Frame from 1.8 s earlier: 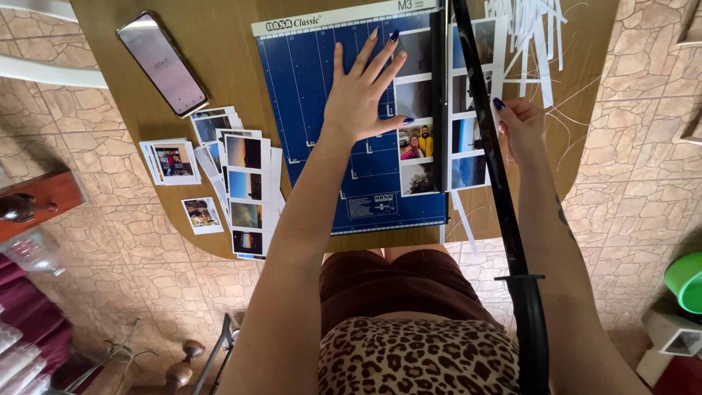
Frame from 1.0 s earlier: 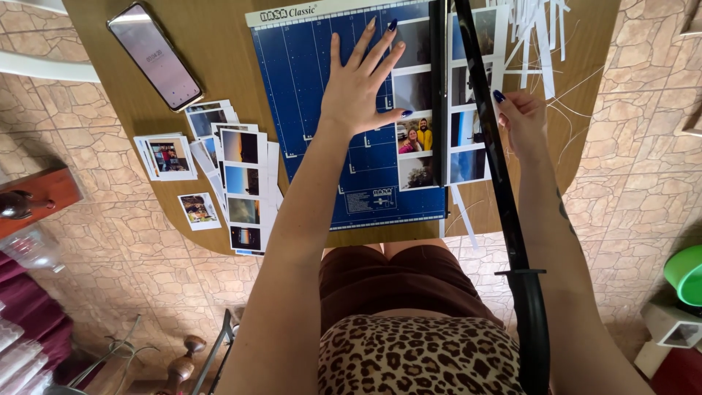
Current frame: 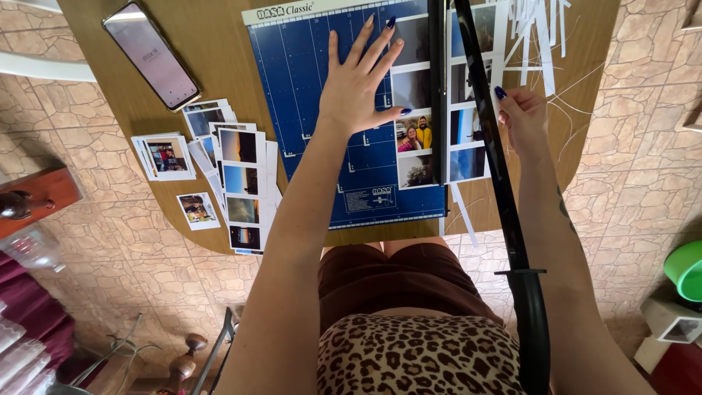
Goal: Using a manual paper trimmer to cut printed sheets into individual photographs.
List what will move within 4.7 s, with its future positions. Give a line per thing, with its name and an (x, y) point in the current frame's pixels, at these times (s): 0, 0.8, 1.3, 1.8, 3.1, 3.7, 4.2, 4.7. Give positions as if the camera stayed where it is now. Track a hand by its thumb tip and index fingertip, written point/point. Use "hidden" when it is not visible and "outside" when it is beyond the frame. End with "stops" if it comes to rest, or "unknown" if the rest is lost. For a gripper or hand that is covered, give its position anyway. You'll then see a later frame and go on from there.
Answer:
black trimmer blade arm with handle: (505, 202) (505, 202) (505, 202) (505, 202) (475, 171) (455, 155) (457, 156) (498, 196)
right hand: (496, 92)/(494, 94) (497, 92)/(496, 94) (497, 92)/(496, 93) (496, 92)/(497, 96) (472, 289)/(480, 289) (449, 246)/(458, 249) (450, 255)/(458, 260) (548, 259)/(519, 261)

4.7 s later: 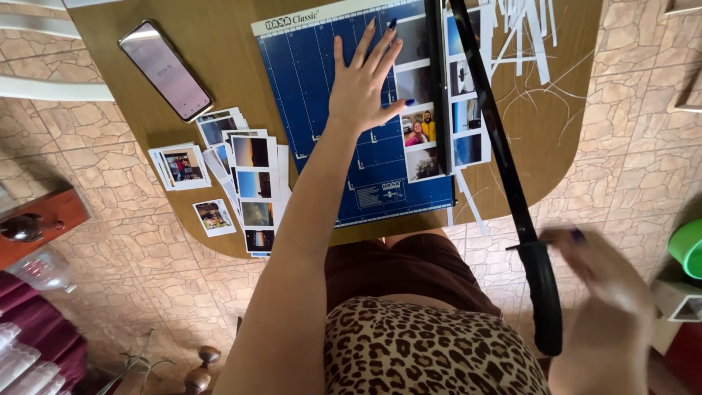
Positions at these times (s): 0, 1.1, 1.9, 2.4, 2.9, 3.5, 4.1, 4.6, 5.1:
black trimmer blade arm with handle: (509, 176) (509, 176) (509, 176) (509, 176) (509, 176) (509, 176) (477, 160) (458, 144) (459, 144)
right hand: (562, 238)/(533, 243) (454, 32)/(446, 38) (458, 82)/(455, 90) (458, 151)/(452, 145) (458, 151)/(453, 145) (541, 201)/(521, 218) (489, 262)/(480, 275) (468, 234)/(461, 234) (468, 238)/(464, 245)

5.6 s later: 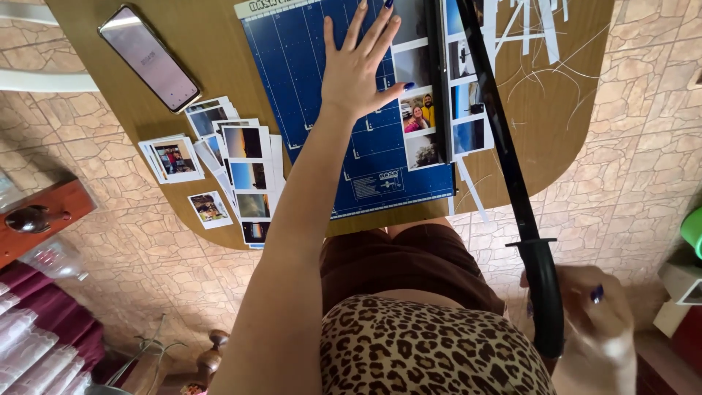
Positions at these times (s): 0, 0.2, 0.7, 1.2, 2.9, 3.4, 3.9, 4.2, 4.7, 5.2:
photo strip with couple in pink and yellow: (416, 82) (417, 82) (404, 104) (324, 169) outside outside outside outside outside (203, 205)
left hand: (410, 83)/(399, 19) (412, 83)/(400, 20) (396, 99)/(402, 39) (318, 161)/(302, 130) (157, 311)/(151, 300) (174, 263)/(158, 259) (154, 262)/(143, 259) (140, 263)/(125, 263) (103, 278)/(86, 280) (214, 232)/(210, 232)
right hand: (583, 291)/(534, 291) (578, 255)/(525, 275) (501, 172)/(486, 183) (426, 172)/(423, 150) (560, 108)/(553, 75) (248, 273)/(248, 241) (220, 324)/(220, 297) (267, 273)/(277, 272) (422, 235)/(431, 249) (422, 150)/(410, 165)

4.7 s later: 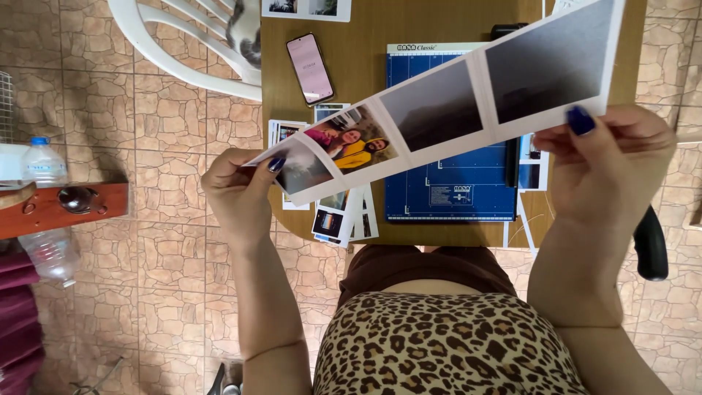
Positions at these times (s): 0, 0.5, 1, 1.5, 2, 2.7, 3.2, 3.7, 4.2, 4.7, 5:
photo strip with couple in pink and yellow: (400, 129) (334, 152) (333, 175) (338, 178) (350, 149) stops
photo strip with sky and cockpit views: (532, 154) (532, 154) (533, 131) (564, 138) (457, 172) (442, 141) (439, 123) (425, 127) (413, 135) (405, 179) (411, 192)
left hand: (275, 158)/(263, 154) (301, 205)/(295, 206) (321, 223)/(316, 228) (325, 226)/(296, 233) (392, 198)/(392, 190) (371, 185)/(378, 181) (328, 184)/(334, 184) (304, 182)/(310, 179) (293, 179)/(298, 177) (284, 190)/(291, 190) (286, 192)/(292, 196)
right hand: (576, 116)/(590, 113) (497, 168)/(484, 181) (516, 162)/(557, 157) (568, 156)/(572, 148) (443, 212)/(448, 201) (421, 189)/(432, 173) (521, 128)/(533, 117) (571, 111)/(579, 103) (556, 124)/(565, 104) (572, 203)/(532, 130) (551, 195)/(530, 161)

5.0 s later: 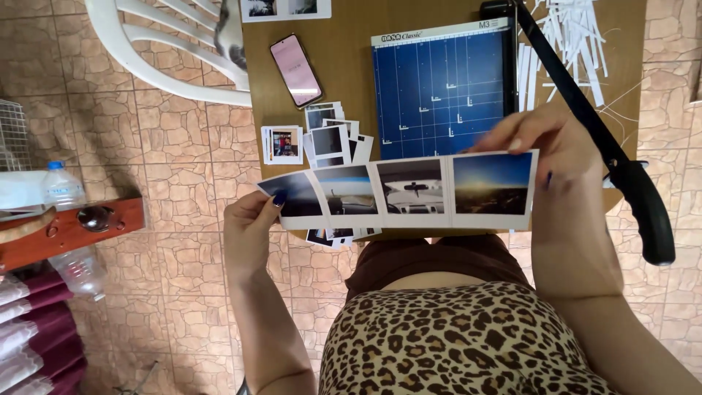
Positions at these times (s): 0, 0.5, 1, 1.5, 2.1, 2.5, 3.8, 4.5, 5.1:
photo strip with sky and cockpit views: (395, 191) (396, 203) (398, 202) (392, 198) (368, 178) (336, 150) (337, 171) stops
printed sheet of eight photos: (285, 9) (285, 9) (285, 9) (285, 9) (285, 9) (285, 9) (285, 9) outside outside
left hand: (278, 198)/(285, 201) (280, 204)/(286, 207) (281, 203)/(287, 204) (281, 206)/(287, 210) (260, 203)/(264, 204) (254, 202)/(259, 196) (296, 138)/(306, 158) (247, 29)/(241, 26) (230, 21)/(242, 23)
right hand: (541, 181)/(514, 149) (540, 150)/(523, 146) (541, 149)/(525, 146) (540, 112)/(534, 126) (507, 172)/(488, 155) (499, 209)/(479, 206) (590, 355)/(596, 367) (480, 229)/(468, 223) (477, 214)/(464, 209)

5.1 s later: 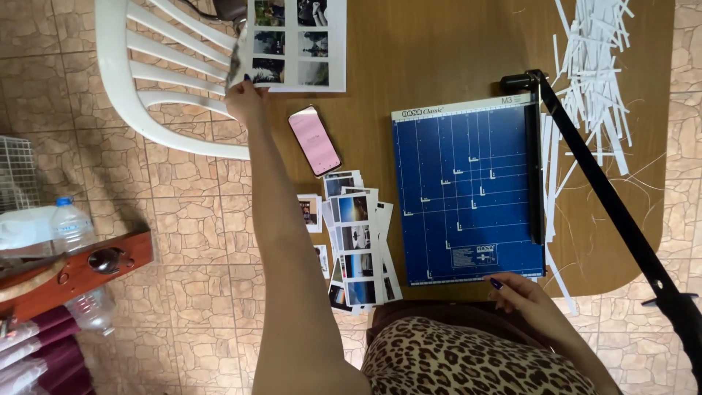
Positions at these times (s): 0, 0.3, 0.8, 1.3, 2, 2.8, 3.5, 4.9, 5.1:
printed sheet of eight photos: (294, 29) (367, 117) (443, 209) (458, 187) (471, 160) (462, 161) (462, 159) (469, 158) (468, 157)
left hand: (246, 87)/(258, 89) (300, 161)/(298, 177) (366, 196)/(364, 195) (455, 231)/(440, 197) (449, 179)/(451, 140) (442, 170)/(445, 140) stops
right hand: (501, 287)/(487, 278) (502, 290)/(489, 283) (508, 300)/(498, 289) (534, 298)/(522, 292) (589, 164)/(576, 168) (532, 132)/(532, 136) (530, 133)/(531, 139) (535, 135)/(543, 143) (534, 133)/(538, 139)

